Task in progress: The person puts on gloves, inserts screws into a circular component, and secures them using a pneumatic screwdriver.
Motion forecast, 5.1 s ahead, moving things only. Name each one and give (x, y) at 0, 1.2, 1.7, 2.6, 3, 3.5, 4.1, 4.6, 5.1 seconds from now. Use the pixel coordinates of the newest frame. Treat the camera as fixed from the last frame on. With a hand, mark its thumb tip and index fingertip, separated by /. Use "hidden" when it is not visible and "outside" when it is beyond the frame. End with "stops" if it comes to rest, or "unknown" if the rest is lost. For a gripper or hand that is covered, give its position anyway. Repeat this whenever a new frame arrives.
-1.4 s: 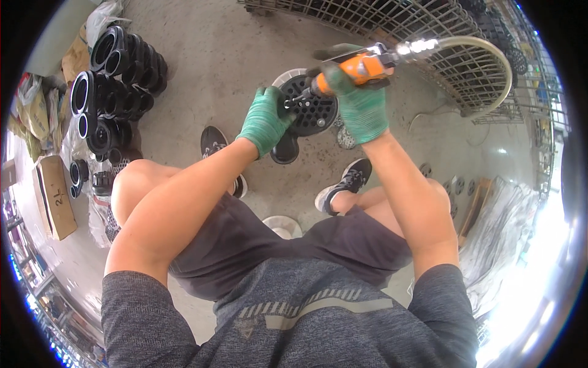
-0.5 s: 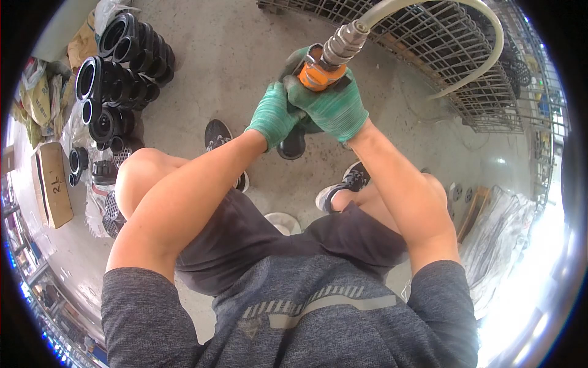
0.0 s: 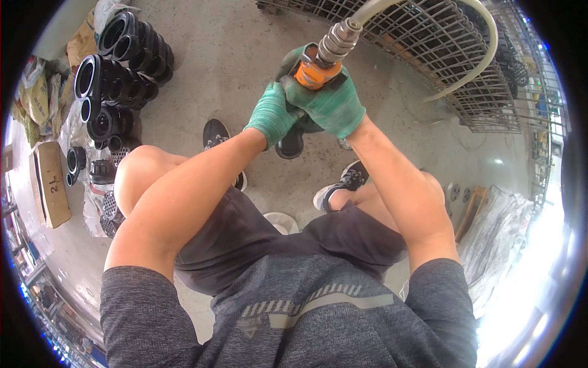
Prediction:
orange pneumatic screwdriver: (316, 70) (379, 48) (381, 81) (378, 71) (397, 90) (383, 94) (371, 100) stops
black perforated circular component: (305, 107) (317, 104) (321, 99) (321, 99) (318, 104) (316, 103) stops
left hand: (305, 108)/(295, 87) (305, 107)/(303, 68) (360, 122)/(360, 102) (359, 116)/(348, 104) (296, 132)/(309, 72) (308, 129)/(302, 68) stops
right hand: (281, 87)/(284, 67) (357, 42)/(349, 30) (372, 73)/(352, 59) (361, 63)/(359, 59) (369, 84)/(374, 71) (348, 93)/(355, 76) (340, 103)/(342, 89) (336, 105)/(339, 89) (335, 104)/(336, 87)

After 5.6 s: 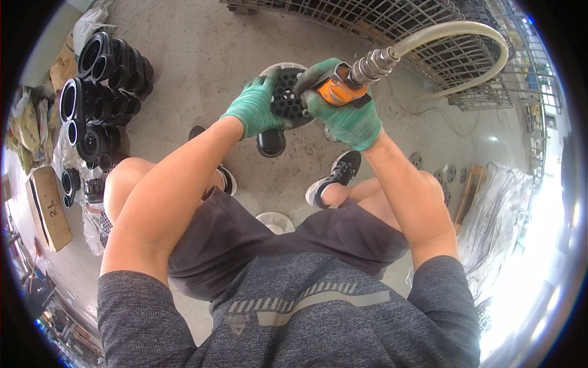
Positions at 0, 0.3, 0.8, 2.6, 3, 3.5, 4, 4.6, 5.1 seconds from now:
orange pneumatic screwdriver: (340, 89) (378, 59) (352, 40) (337, 36) (337, 34) (335, 38) (339, 35) (302, 58) (288, 62)
left hand: (289, 122)/(280, 69) (290, 124)/(282, 66) (289, 126)/(277, 68) (289, 124)/(279, 68) (288, 124)/(278, 67) (289, 126)/(277, 67) (290, 125)/(272, 68) (290, 124)/(287, 80) (290, 121)/(285, 83)
right hand: (308, 97)/(306, 79) (342, 53)/(345, 38) (322, 34)/(326, 24) (303, 41)/(306, 29) (306, 40)/(308, 29) (301, 43)/(302, 32) (307, 37)/(307, 24) (267, 68)/(269, 50) (253, 79)/(253, 61)

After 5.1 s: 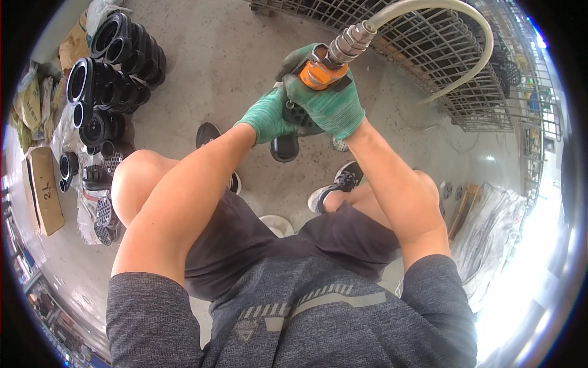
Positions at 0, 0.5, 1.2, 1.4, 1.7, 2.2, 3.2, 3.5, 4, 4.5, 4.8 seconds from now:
orange pneumatic screwdriver: (321, 73) (320, 74) (303, 75) (307, 73) (324, 65) (385, 94) (364, 102) stops
left hand: (305, 128)/(302, 90) (309, 116)/(309, 91) (300, 122)/(300, 96) (300, 127)/(302, 99) (292, 115)/(294, 96) (288, 104)/(291, 93) (289, 105)/(289, 93) (288, 104)/(289, 92) (316, 128)/(321, 109) stops
right hand: (284, 84)/(286, 65) (286, 86)/(288, 68) (276, 90)/(278, 68) (277, 89)/(278, 70) (290, 79)/(292, 62) (354, 94)/(359, 75) (329, 106)/(333, 89) stops

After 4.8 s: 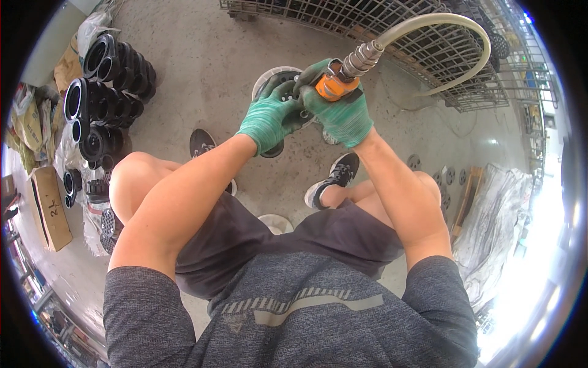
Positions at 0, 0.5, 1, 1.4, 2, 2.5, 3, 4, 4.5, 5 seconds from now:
orange pneumatic screwdriver: (335, 86) (335, 86) (335, 85) (332, 87) (346, 70) (353, 41) (336, 39) (331, 37) (337, 40) (350, 84)
right hand: (298, 95)/(302, 78) (299, 95)/(303, 77) (299, 93)/(303, 77) (297, 97)/(300, 78) (310, 76)/(314, 61) (324, 37)/(326, 29) (303, 42)/(307, 33) (299, 43)/(302, 32) (305, 43)/(308, 32) (316, 86)/(321, 70)

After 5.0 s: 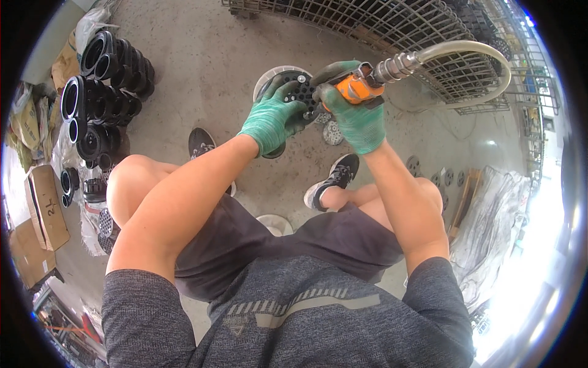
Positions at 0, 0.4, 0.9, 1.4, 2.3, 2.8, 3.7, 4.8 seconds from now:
orange pneumatic screwdriver: (356, 88) (345, 89) (343, 90) (392, 67) (377, 91) (371, 90) (437, 88) (365, 161)
black perforated circular component: (292, 99) (290, 99) (291, 100) (294, 100) (311, 96) (311, 96) (297, 100) (288, 102)
left hand: (299, 124)/(306, 106) (299, 123)/(306, 107) (300, 123)/(307, 108) (296, 128)/(303, 108) (367, 129)/(358, 104) (369, 130)/(358, 106) (292, 87)/(292, 74) (289, 79)/(287, 72)
right hand: (321, 89)/(327, 73) (309, 95)/(315, 76) (308, 95)/(312, 78) (359, 63)/(363, 48) (366, 82)/(356, 72) (357, 84)/(354, 81) (432, 74)/(425, 77) (362, 171)/(368, 168)

